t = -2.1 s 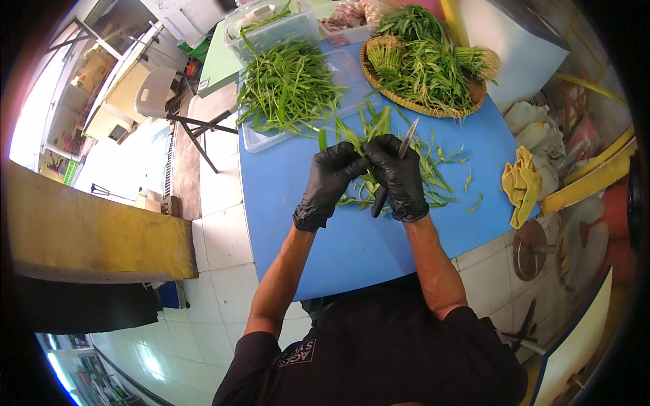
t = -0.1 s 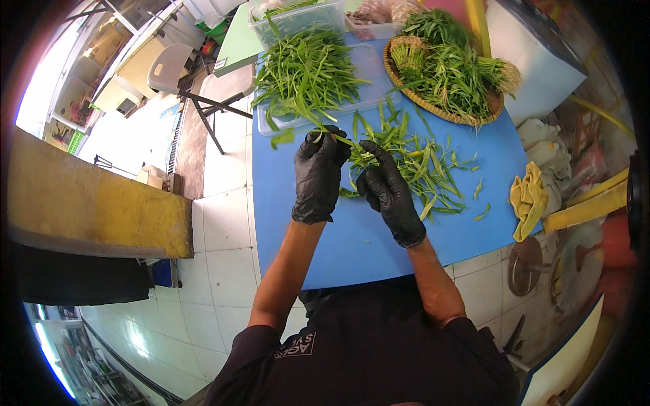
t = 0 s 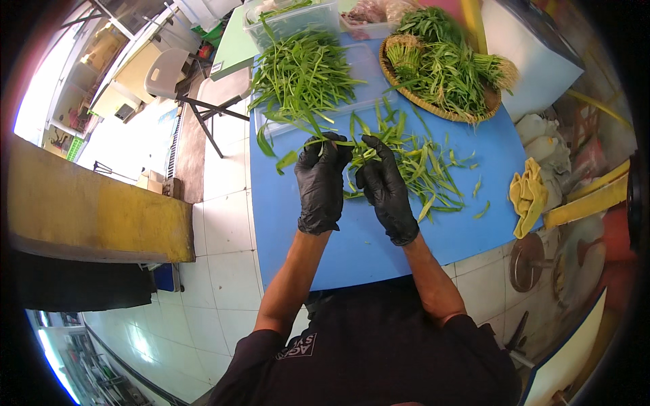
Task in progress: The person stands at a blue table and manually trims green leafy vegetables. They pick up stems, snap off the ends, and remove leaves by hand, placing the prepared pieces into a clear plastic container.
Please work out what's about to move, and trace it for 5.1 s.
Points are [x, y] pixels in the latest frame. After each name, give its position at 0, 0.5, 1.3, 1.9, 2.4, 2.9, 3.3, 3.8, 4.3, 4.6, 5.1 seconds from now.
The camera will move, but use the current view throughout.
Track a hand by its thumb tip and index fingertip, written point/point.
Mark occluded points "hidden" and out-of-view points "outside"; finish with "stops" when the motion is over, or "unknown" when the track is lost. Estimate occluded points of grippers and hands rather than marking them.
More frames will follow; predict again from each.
black-handled knife: hidden [382, 201] [372, 198] [371, 196] [372, 194] [366, 187] [363, 186] [460, 154] [475, 167] [482, 175] [494, 186]
leafy green stem: [317, 140] [330, 138] [320, 138] [333, 138] [331, 140] [339, 146] [332, 148] [268, 56] hidden hidden hidden
left hand: [331, 142]/[335, 139] [334, 149]/[337, 151] [328, 145]/[335, 144] [342, 149]/[348, 148] [336, 146]/[341, 142] [346, 155]/[350, 152] [328, 144]/[335, 140] [284, 68]/[264, 53] [406, 148]/[405, 144] [381, 137]/[379, 138] [365, 151]/[353, 125]
right hand: [365, 169]/[365, 142] [371, 177]/[361, 160] [367, 177]/[354, 154] [368, 173]/[358, 158] [363, 172]/[358, 160] [361, 165]/[355, 156] [345, 155]/[341, 146] [438, 140]/[448, 139] [427, 125]/[428, 127] [438, 140]/[441, 125] [489, 178]/[504, 161]

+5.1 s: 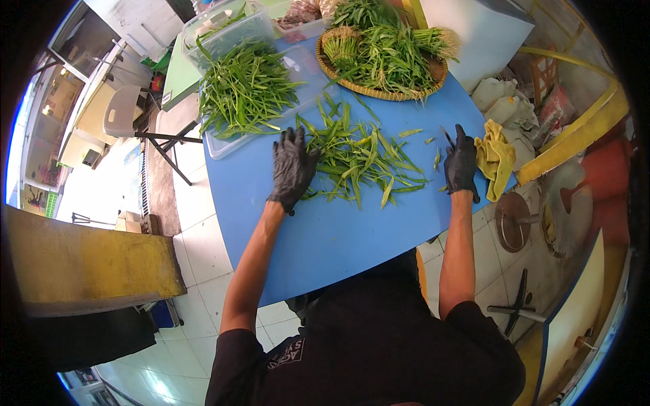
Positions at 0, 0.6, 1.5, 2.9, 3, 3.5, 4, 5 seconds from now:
pile of leaf trimmings: [353, 154] [362, 152] [355, 148] [338, 157] stops
small green leafy sprig: hidden hidden [359, 131] [330, 149] [324, 153] [281, 130] [303, 114] [227, 124]
left hand: [316, 151]/[299, 128] [357, 125]/[346, 106] [353, 149]/[352, 140] [335, 151]/[330, 139] [345, 147]/[342, 138] [313, 127]/[307, 121] [336, 121]/[330, 117] [246, 129]/[230, 115]
right hand: [449, 148]/[461, 128] [382, 186]/[396, 130] [375, 142]/[375, 135] [355, 152]/[357, 142] [351, 155]/[353, 144] [364, 145]/[364, 139] [338, 128]/[337, 119] [391, 154]/[390, 132]

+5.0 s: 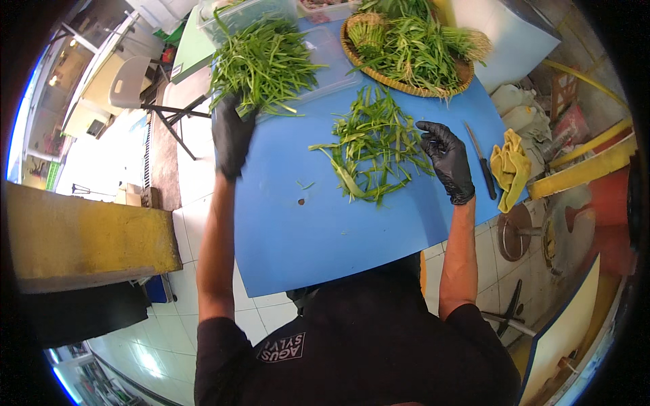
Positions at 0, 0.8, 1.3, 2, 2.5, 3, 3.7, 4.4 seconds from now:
pile of leaf trimmings: [374, 144] [372, 131] [440, 47] [425, 48] stops
small clump of leaf scraps: hidden [363, 159] [363, 159] [398, 124] [366, 132] [375, 146] [433, 35] hidden
left hand: [262, 106]/[245, 90] [375, 122]/[360, 99] [349, 195]/[330, 147] [400, 125]/[401, 103] [342, 134]/[338, 118] [357, 141]/[363, 129] [320, 125]/[321, 115] [305, 116]/[304, 109]
right hand: [412, 151]/[414, 128] [361, 141]/[362, 108] [443, 47]/[448, 33] [407, 166]/[429, 131] [361, 148]/[365, 125] [365, 154]/[381, 118] [429, 30]/[434, 21] [370, 156]/[365, 137]

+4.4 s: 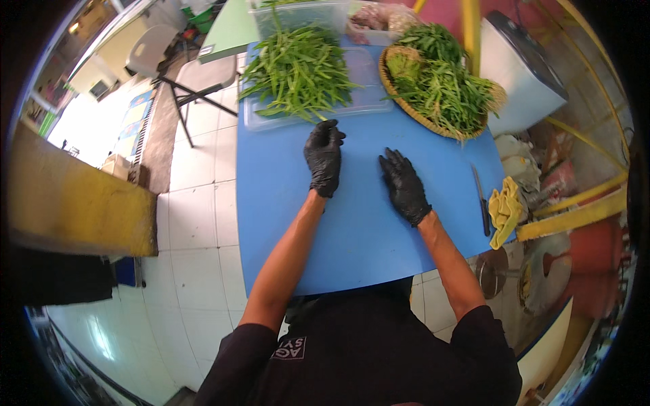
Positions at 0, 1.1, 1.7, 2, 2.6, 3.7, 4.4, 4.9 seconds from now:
bunch of trimmed greens: [298, 73] [293, 74] [293, 81] [315, 144] [341, 169] [289, 70] stops
clear plastic lid: [317, 88] [312, 93] [317, 97] [341, 154] [357, 175] [388, 215] stops
clear plastic container: [300, 15] [300, 15] [300, 15] [300, 15] [296, 37] [296, 85] [291, 88] [296, 97]
left hand: [335, 129]/[335, 123] [274, 122]/[270, 118] [298, 149]/[292, 140] [275, 122]/[274, 110] [270, 47]/[273, 43] [257, 128]/[265, 121] [261, 129]/[271, 120] [254, 119]/[258, 115]
right hand: [385, 180]/[384, 161] [288, 86]/[319, 45] [301, 105]/[310, 69] [340, 163]/[335, 125] [362, 200]/[376, 154] [290, 42]/[311, 38] [283, 41]/[288, 31] [347, 91]/[351, 84]

